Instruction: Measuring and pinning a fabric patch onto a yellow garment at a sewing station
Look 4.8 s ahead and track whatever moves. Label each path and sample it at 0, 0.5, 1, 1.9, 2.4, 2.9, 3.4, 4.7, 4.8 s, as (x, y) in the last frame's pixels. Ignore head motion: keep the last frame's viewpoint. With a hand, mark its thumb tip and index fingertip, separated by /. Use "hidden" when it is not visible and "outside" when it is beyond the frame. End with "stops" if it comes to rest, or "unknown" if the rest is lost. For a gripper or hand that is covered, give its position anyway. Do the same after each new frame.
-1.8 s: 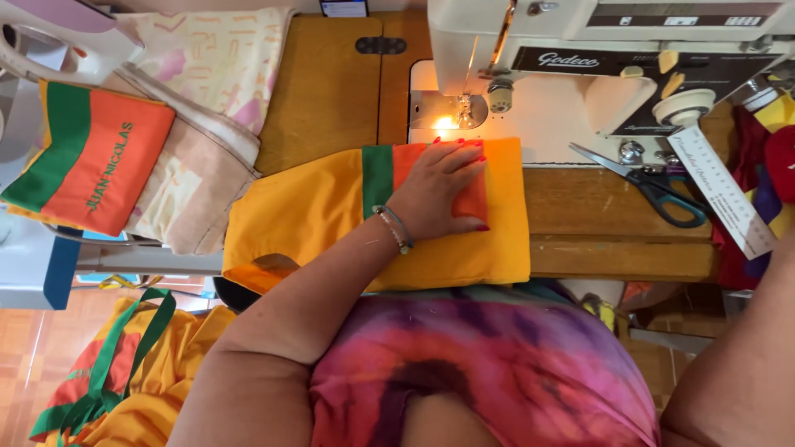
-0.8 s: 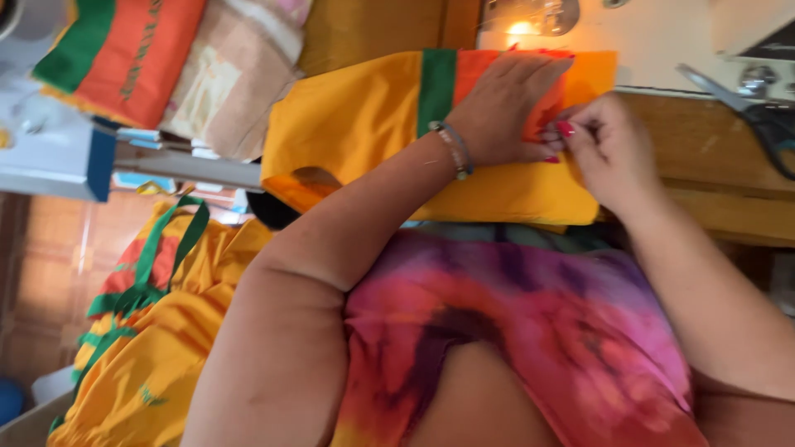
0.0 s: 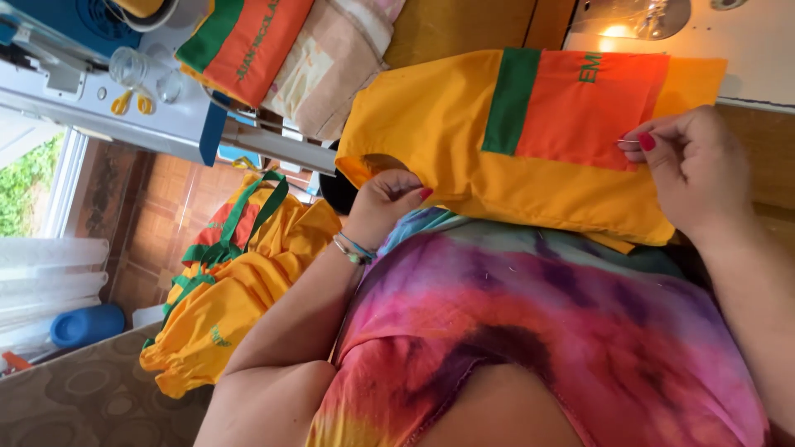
yellow garment: (478, 161) (501, 163) (526, 169) stops
orange and green EMILIA patch: (574, 108) (583, 106) (586, 105) (602, 125) (591, 124) (594, 119) stops
straight pin: (627, 142) (628, 144) (625, 150) (630, 166) (636, 167) (635, 168) (632, 168) hidden hidden
left hand: (427, 194)/(427, 187) (489, 174)/(494, 163) (550, 138)/(523, 125) (584, 190)/(588, 175) (613, 175)/(600, 180) (608, 141)/(581, 163) (618, 149)/(576, 152) (587, 146)/(555, 127) (575, 143)/(546, 128)
right hand: (652, 134)/(656, 139) (648, 143)/(653, 141) (646, 145)/(651, 149) (648, 161)/(653, 166) (655, 159)/(655, 165) (658, 157)/(663, 160) (658, 156)/(658, 162) (644, 166)/(648, 172) (647, 164)/(652, 169)

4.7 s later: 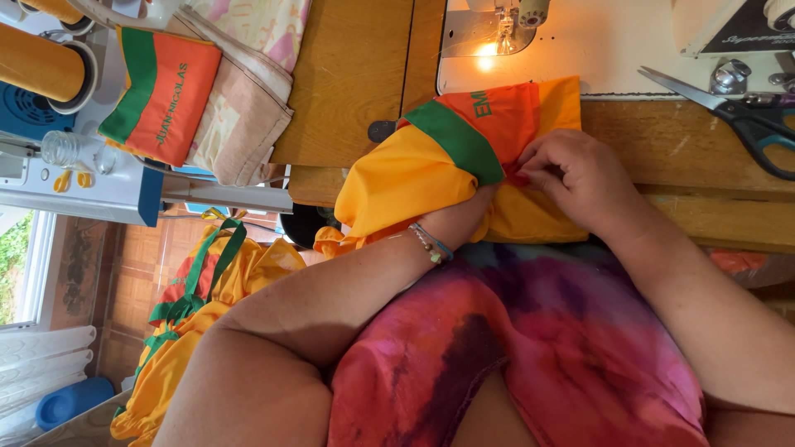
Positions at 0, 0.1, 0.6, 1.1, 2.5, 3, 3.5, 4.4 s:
left hand: (480, 157)/(456, 143) (471, 155)/(449, 145) (453, 157)/(451, 150) (485, 165)/(459, 144) (493, 152)/(471, 155) (477, 159)/(476, 145) (484, 159)/(472, 141) (488, 150)/(483, 143)
right hand: (521, 169)/(526, 174) (525, 166)/(530, 170) (612, 154)/(612, 154) outside unknown

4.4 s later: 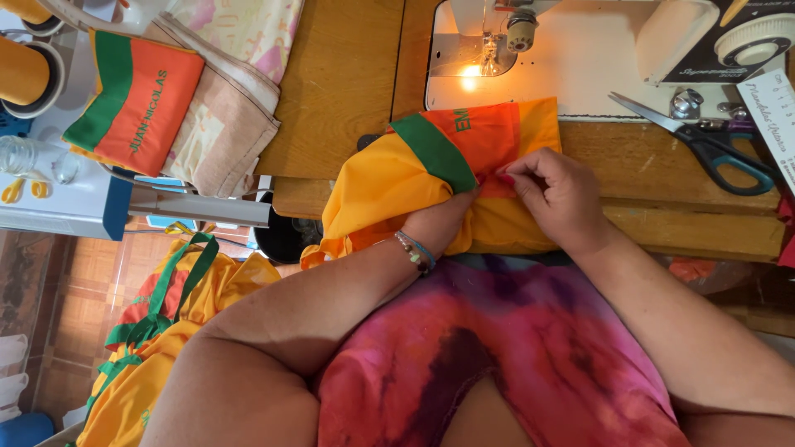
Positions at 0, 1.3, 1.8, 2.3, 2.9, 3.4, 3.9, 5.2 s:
yellow garment: (435, 190) (432, 187) (428, 185) (431, 187) (426, 190) (417, 204) (416, 199) (411, 253)
orange and green EMILIA patch: (466, 145) (467, 149) (467, 148) (472, 150) (463, 154) (453, 154) (457, 148) (432, 203)
straight pin: (497, 175) (503, 195) (501, 195) (501, 194) (503, 191) (493, 189) (495, 183) (475, 229)
left hand: (473, 168)/(466, 161) (481, 171)/(471, 172) (481, 169)/(472, 176) (488, 171)/(478, 178) (486, 183)/(483, 186) (329, 150)/(374, 135) (364, 114)/(405, 112) (414, 205)/(410, 188)
right hand: (508, 173)/(509, 168) (501, 189)/(504, 187) (505, 191)/(505, 187) (503, 186)/(505, 184) (513, 149)/(505, 127) (504, 157)/(499, 129) (501, 153)/(503, 121) (469, 209)/(460, 177)

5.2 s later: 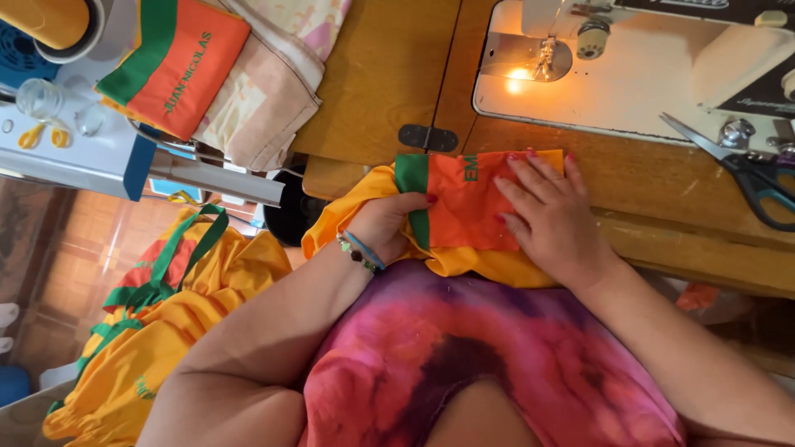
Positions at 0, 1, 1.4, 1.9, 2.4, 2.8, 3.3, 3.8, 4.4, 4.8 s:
yellow garment: (435, 248) (434, 246) (430, 245) (430, 247) (429, 250) (423, 250) (206, 163) (358, 210) (372, 213) (388, 204)
orange and green EMILIA patch: (462, 201) (458, 198) (454, 198) (459, 199) (457, 201) (450, 198) (378, 152) (444, 207) (456, 206) (471, 202)
straight pin: (503, 232) (497, 232) (490, 231) (493, 234) (489, 235) (485, 236) (431, 231) (477, 273) (477, 292) (480, 283)
straight pin: hidden hidden hidden hidden hidden hidden hidden (506, 181) (494, 202) (498, 214)
left hand: (446, 201)/(441, 183) (438, 192)/(435, 176) (437, 194)/(432, 177) (427, 194)/(436, 178) (425, 195)/(432, 179) (411, 199)/(424, 174) (244, 257)/(246, 156) (415, 233)/(425, 201) (425, 227)/(448, 212) (473, 218)/(477, 201)
right hand: (500, 211)/(495, 178) (554, 172)/(572, 171) (559, 178)/(571, 179) (580, 178)/(586, 177) (535, 187)/(518, 172) (515, 191)/(515, 166) (511, 131)/(530, 66) (484, 214)/(491, 177) (472, 233)/(477, 196) (476, 242)/(486, 202)

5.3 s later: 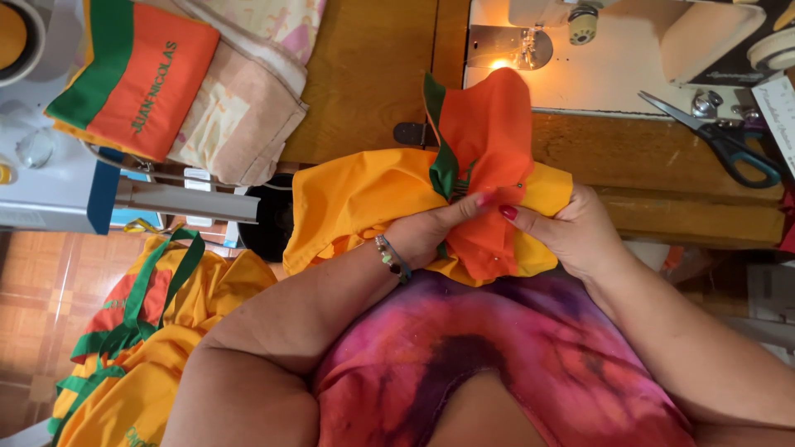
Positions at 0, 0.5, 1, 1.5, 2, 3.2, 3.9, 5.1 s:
yellow garment: (410, 199) (401, 195) (390, 198) (386, 200) (386, 203) (397, 188) (385, 198) (360, 192)
orange and green EMILIA patch: (482, 174) (477, 169) (476, 166) (486, 168) (469, 157) (499, 150) (488, 183) (454, 159)
straight pin: (513, 186) (504, 192) (508, 197) (511, 214) (492, 210) (500, 201) (502, 226) hidden
left hand: (489, 195)/(495, 186) (487, 195)/(491, 188) (480, 199)/(489, 185) (485, 207)/(496, 202) (477, 182)/(485, 171) (492, 189)/(488, 176) (476, 214)/(494, 200) (458, 207)/(468, 194)
right hand: (502, 219)/(507, 182) (495, 218)/(498, 185) (532, 189)/(530, 180) (513, 207)/(518, 207) (504, 225)/(503, 219) (505, 206)/(507, 201) (514, 223)/(518, 217) (512, 192)/(525, 207)

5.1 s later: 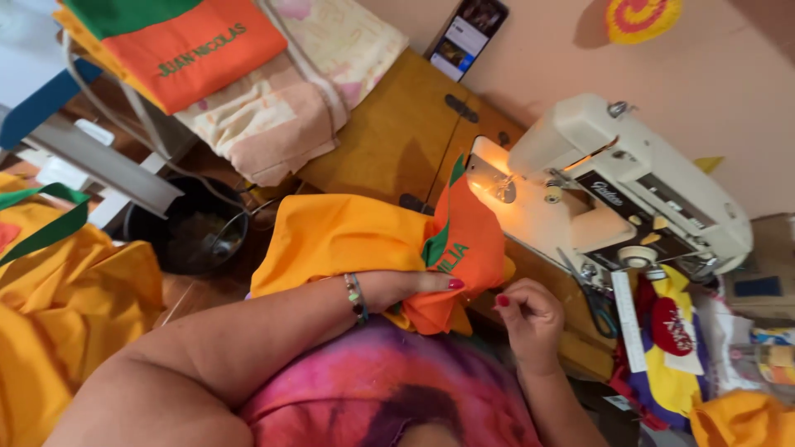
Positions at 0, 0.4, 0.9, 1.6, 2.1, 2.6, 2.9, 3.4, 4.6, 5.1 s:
yellow garment: (366, 242) (363, 243) (372, 245) (390, 252) (380, 248) (368, 247) (366, 247) (387, 255) (382, 256) (381, 201)
orange and green EMILIA patch: (462, 248) (447, 257) (462, 259) (464, 264) (457, 260) (451, 256) (457, 255) (471, 258) (464, 249) (457, 219)
left hand: (458, 288)/(458, 280) (449, 291)/(451, 283) (467, 286)/(468, 274) (479, 292)/(473, 277) (473, 293)/(467, 281) (459, 284)/(456, 270) (461, 278)/(461, 263) (471, 286)/(479, 279) (468, 275)/(462, 259) (459, 250)/(462, 229)
right hand: (496, 291)/(497, 306) (491, 290)/(480, 285) (499, 291)/(496, 282) (511, 287)/(512, 279) (511, 276)/(511, 272) (515, 275)/(514, 272) (518, 276)/(518, 272) (540, 301)/(503, 289) (463, 296)/(474, 267) (489, 331)/(484, 268)

